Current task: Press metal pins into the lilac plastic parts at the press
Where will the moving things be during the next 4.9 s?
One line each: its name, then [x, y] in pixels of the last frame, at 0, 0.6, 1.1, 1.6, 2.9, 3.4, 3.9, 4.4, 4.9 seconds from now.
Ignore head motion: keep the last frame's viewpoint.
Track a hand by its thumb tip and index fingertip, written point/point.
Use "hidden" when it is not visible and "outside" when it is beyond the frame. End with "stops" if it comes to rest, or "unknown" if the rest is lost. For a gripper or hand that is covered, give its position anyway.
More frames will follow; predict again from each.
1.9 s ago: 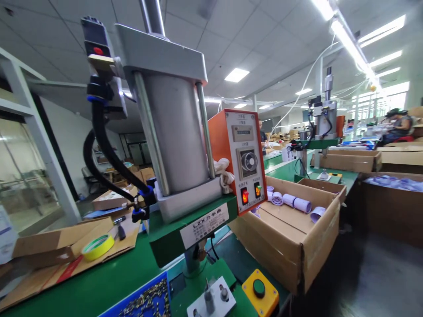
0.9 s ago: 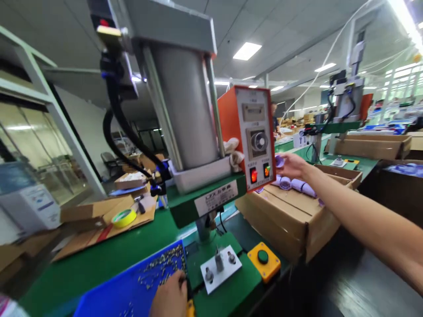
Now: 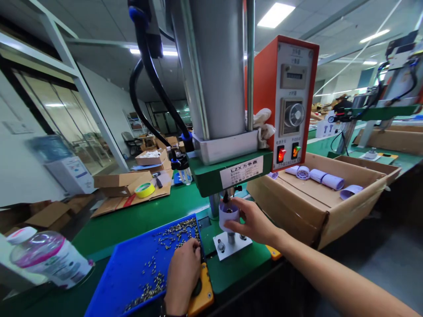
lilac plastic socket part: [229, 217] [229, 223] [225, 221] [225, 221] [233, 218] [230, 222] [230, 222] [230, 222] [232, 229]
right hand: [226, 225]/[221, 207] [228, 236]/[225, 210] [273, 241]/[265, 236] [225, 232]/[229, 197] [222, 231]/[227, 204] [269, 239]/[261, 231] [275, 246]/[265, 236] [266, 236]/[265, 218] [223, 241]/[240, 205]

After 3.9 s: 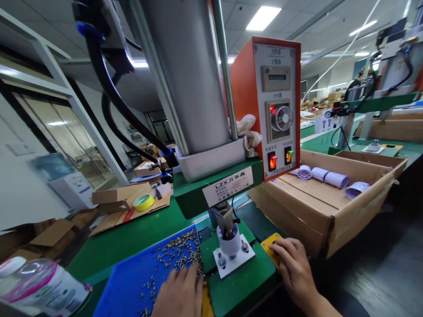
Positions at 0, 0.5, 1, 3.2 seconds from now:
left hand: [194, 273]/[196, 264] [196, 273]/[204, 274] [192, 268]/[200, 270] [192, 270]/[200, 268]
right hand: [281, 257]/[270, 247] [270, 248]/[267, 229] [223, 259]/[238, 217] [299, 149]/[292, 150]

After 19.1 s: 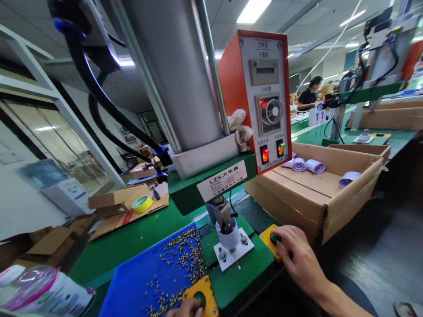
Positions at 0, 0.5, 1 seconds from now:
right hand: [278, 243]/[272, 236] [225, 247]/[227, 206] [224, 244]/[225, 209]

